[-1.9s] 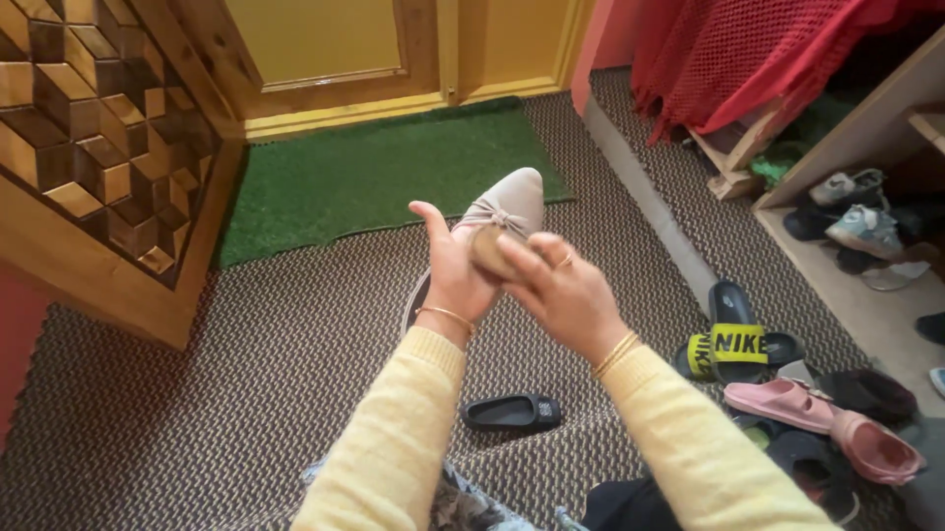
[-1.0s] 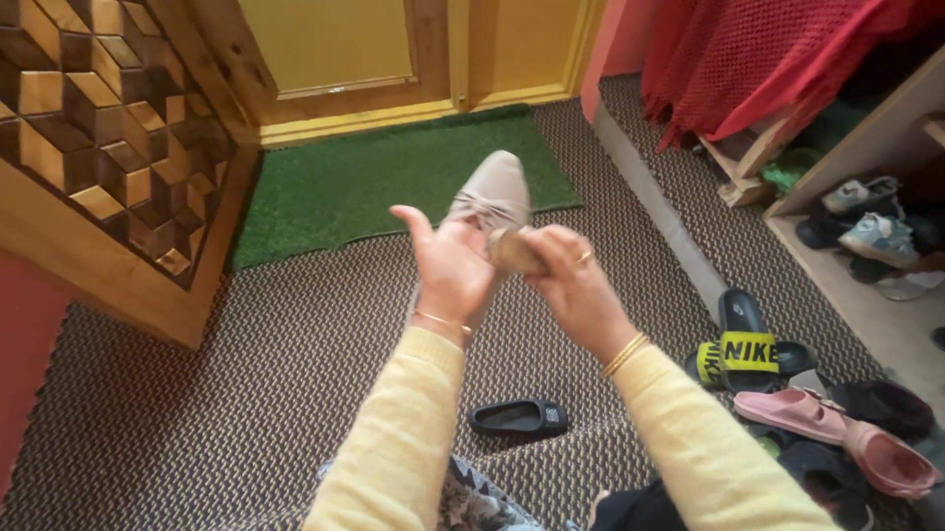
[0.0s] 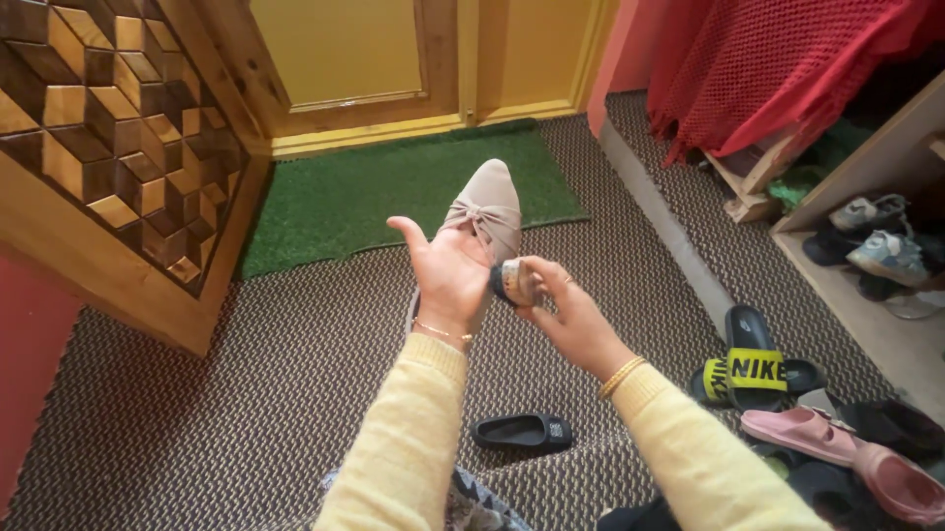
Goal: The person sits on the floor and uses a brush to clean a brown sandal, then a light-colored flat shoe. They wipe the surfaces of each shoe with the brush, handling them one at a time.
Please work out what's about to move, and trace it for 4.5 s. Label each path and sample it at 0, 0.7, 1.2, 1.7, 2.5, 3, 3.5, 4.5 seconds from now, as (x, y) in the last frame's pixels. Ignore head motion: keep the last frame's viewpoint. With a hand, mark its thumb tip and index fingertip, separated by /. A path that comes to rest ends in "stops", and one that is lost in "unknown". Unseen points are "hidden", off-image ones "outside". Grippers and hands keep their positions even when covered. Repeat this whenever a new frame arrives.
beige flat shoe with bow: (475, 233) (489, 255) (489, 259) (504, 229) (501, 226) (484, 265) (483, 259) (492, 251)
wooden shoe brush: (517, 282) (554, 247) (554, 243) (557, 239) (551, 238) (549, 226) (555, 229) (571, 207)
left hand: (390, 211)/(492, 182) (446, 211)/(540, 210) (473, 211)/(555, 204) (462, 206)/(550, 191) (467, 197)/(542, 180) (498, 208)/(548, 208) (472, 210)/(540, 202) (488, 209)/(553, 213)
right hand: (528, 306)/(526, 255) (563, 273)/(565, 219) (551, 273)/(560, 218) (551, 271)/(574, 215) (549, 266)/(573, 213) (547, 258)/(572, 205) (558, 259)/(575, 207) (577, 238)/(597, 188)

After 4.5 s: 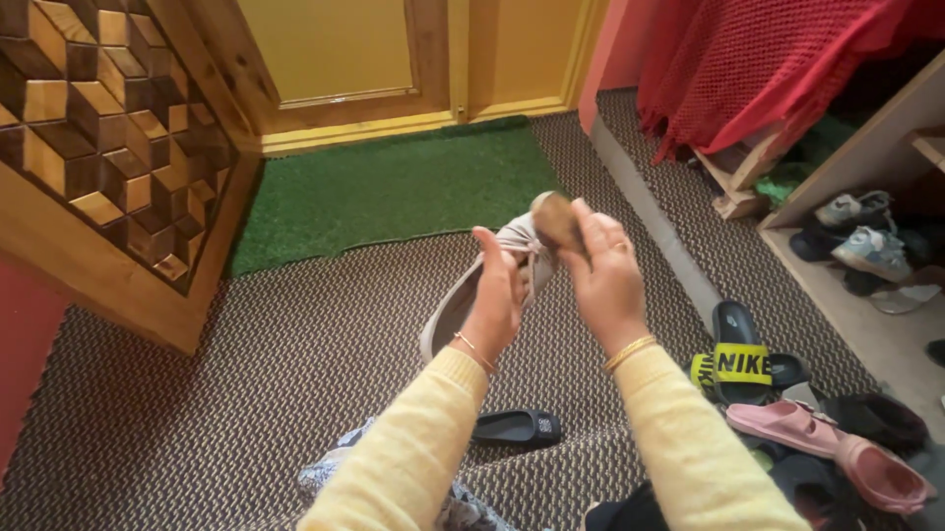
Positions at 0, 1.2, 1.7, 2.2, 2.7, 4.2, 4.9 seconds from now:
wooden shoe brush: (560, 224) (579, 221) (561, 219) (533, 240) (537, 244) (555, 225) (445, 312)
left hand: (480, 228)/(544, 230) (513, 243)/(546, 237) (539, 292)/(547, 239) (544, 285)/(553, 250) (544, 288)/(554, 248) (549, 267)/(561, 247) (514, 258)/(527, 235)
right hand: (567, 254)/(585, 206) (568, 250)/(589, 200) (567, 254)/(576, 203) (558, 266)/(565, 215) (558, 264)/(568, 212) (564, 252)/(541, 216) (491, 329)/(455, 305)

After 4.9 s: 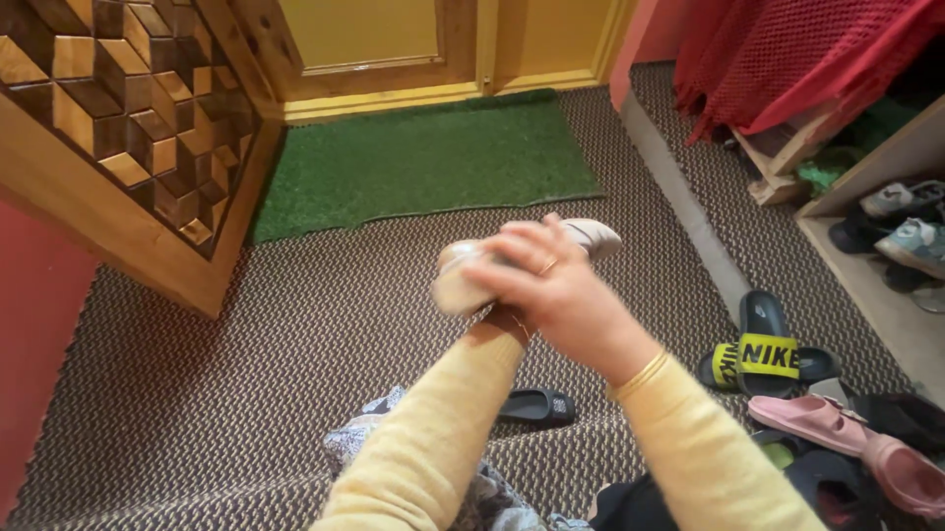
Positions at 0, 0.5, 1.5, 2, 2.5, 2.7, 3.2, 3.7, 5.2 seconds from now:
beige flat shoe with bow: (524, 258) (541, 258) (519, 258) (504, 280) (507, 286) (519, 262) (518, 265) (533, 251) (519, 252)
wooden shoe brush: (475, 283) (473, 292) (574, 215) (514, 245) (488, 259) (560, 223) (541, 225) (475, 281) (628, 214)
left hand: (548, 233)/(563, 208) (537, 242)/(521, 221) (585, 251)/(595, 236) (554, 238)/(571, 219) (571, 252)/(567, 229) (586, 252)/(585, 236) (573, 247)/(575, 231) (550, 248)/(546, 213) (592, 241)/(596, 229)
right hand: (522, 303)/(487, 276) (521, 306)/(486, 279) (597, 238)/(579, 200) (549, 261)/(522, 230) (537, 278)/(505, 246) (587, 243)/(565, 211) (572, 249)/(549, 214) (527, 292)/(494, 274) (644, 231)/(623, 198)

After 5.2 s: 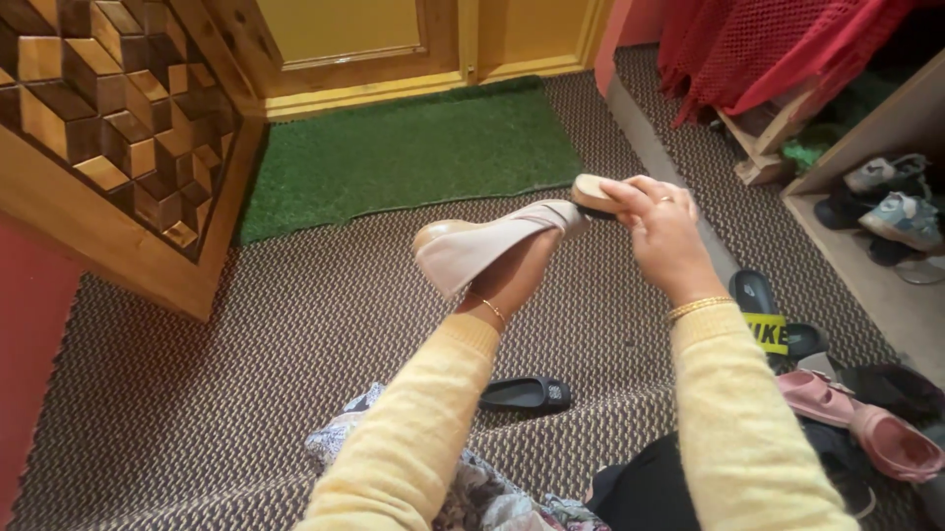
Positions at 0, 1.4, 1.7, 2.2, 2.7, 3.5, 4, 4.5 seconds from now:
beige flat shoe with bow: (495, 240) (463, 248) (482, 227) (500, 224) (511, 227) (518, 203) (528, 222) (536, 239)
wooden shoe brush: (602, 195) (510, 201) (625, 186) (631, 164) (605, 156) (621, 156) (625, 159) (594, 174)
left hand: (567, 225)/(571, 212) (553, 232)/(561, 212) (553, 230)/(548, 212) (554, 235)/(550, 195) (547, 246)/(564, 198) (528, 232)/(538, 183) (544, 248)/(566, 194) (543, 259)/(571, 212)
right hand: (619, 211)/(596, 179) (552, 226)/(532, 189) (631, 204)/(629, 161) (625, 193)/(640, 141) (608, 194)/(621, 145) (612, 198)/(625, 154) (614, 192)/(629, 142) (595, 209)/(600, 165)

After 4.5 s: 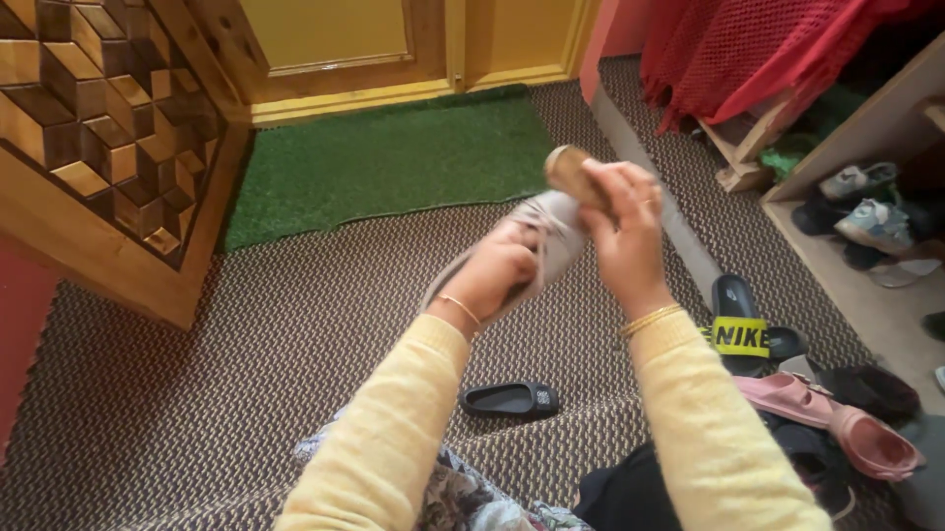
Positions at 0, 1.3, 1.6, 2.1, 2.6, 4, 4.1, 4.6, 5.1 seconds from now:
beige flat shoe with bow: (524, 243) (519, 234) (459, 204) (479, 199) (520, 232) (493, 236) (502, 240) (480, 252) (484, 237)
wooden shoe brush: (580, 180) (546, 193) (523, 219) (515, 213) (556, 186) (576, 179) (603, 173) (541, 186) (523, 193)
left hand: (531, 264)/(558, 218) (549, 260)/(551, 202) (473, 217)/(460, 165) (491, 215)/(488, 173) (533, 249)/(540, 201) (536, 234)/(541, 206) (539, 240)/(547, 211) (544, 245)/(540, 226) (543, 239)/(538, 216)
right hand: (581, 214)/(586, 171) (554, 228)/(554, 184) (532, 247)/(532, 203) (529, 245)/(527, 201) (561, 221)/(568, 176) (577, 213)/(587, 169) (587, 204)/(600, 160) (563, 222)/(560, 179) (552, 229)/(551, 185)

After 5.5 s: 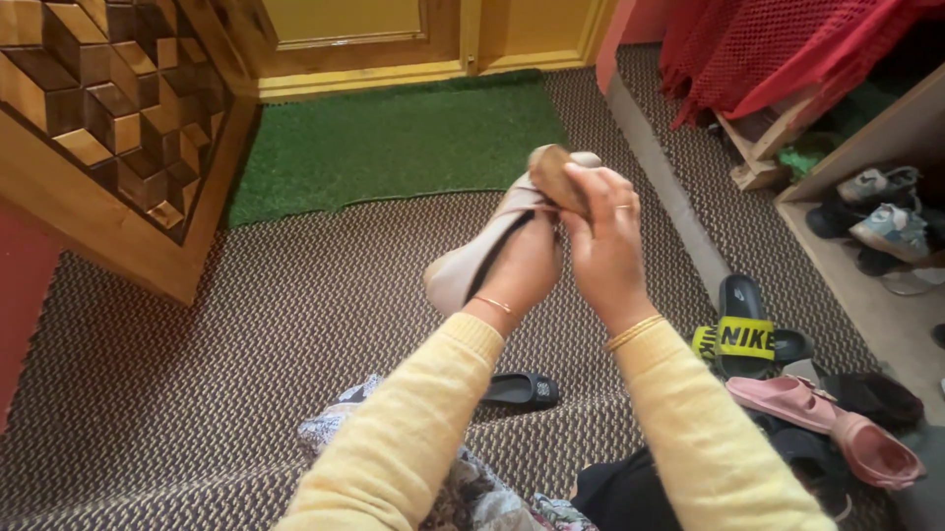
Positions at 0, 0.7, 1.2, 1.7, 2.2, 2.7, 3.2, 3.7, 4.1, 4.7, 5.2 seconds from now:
beige flat shoe with bow: (499, 229) (496, 210) (497, 230) (497, 243) (536, 202) (461, 177) (436, 174) (507, 192) (446, 172) (457, 175) (456, 172)
wooden shoe brush: (560, 180) (570, 182) (558, 185) (546, 183) (619, 170) (511, 247) (472, 299) (551, 187) (483, 284) (505, 301) (520, 275)
left hand: (557, 237)/(562, 217) (548, 232)/(538, 195) (556, 228)/(565, 205) (562, 239)/(576, 207) (552, 224)/(550, 171) (421, 151)/(447, 129) (353, 153)/(405, 126) (419, 157)/(489, 139) (348, 154)/(423, 126) (347, 152)/(425, 120) (353, 149)/(433, 118)
right hand: (565, 217)/(571, 172) (572, 217)/(575, 171) (580, 213)/(559, 182) (571, 215)/(553, 183) (615, 202)/(640, 156) (521, 273)/(525, 217) (494, 318)/(476, 269) (545, 232)/(559, 176) (517, 299)/(491, 256) (531, 317)/(499, 281) (538, 295)/(516, 253)

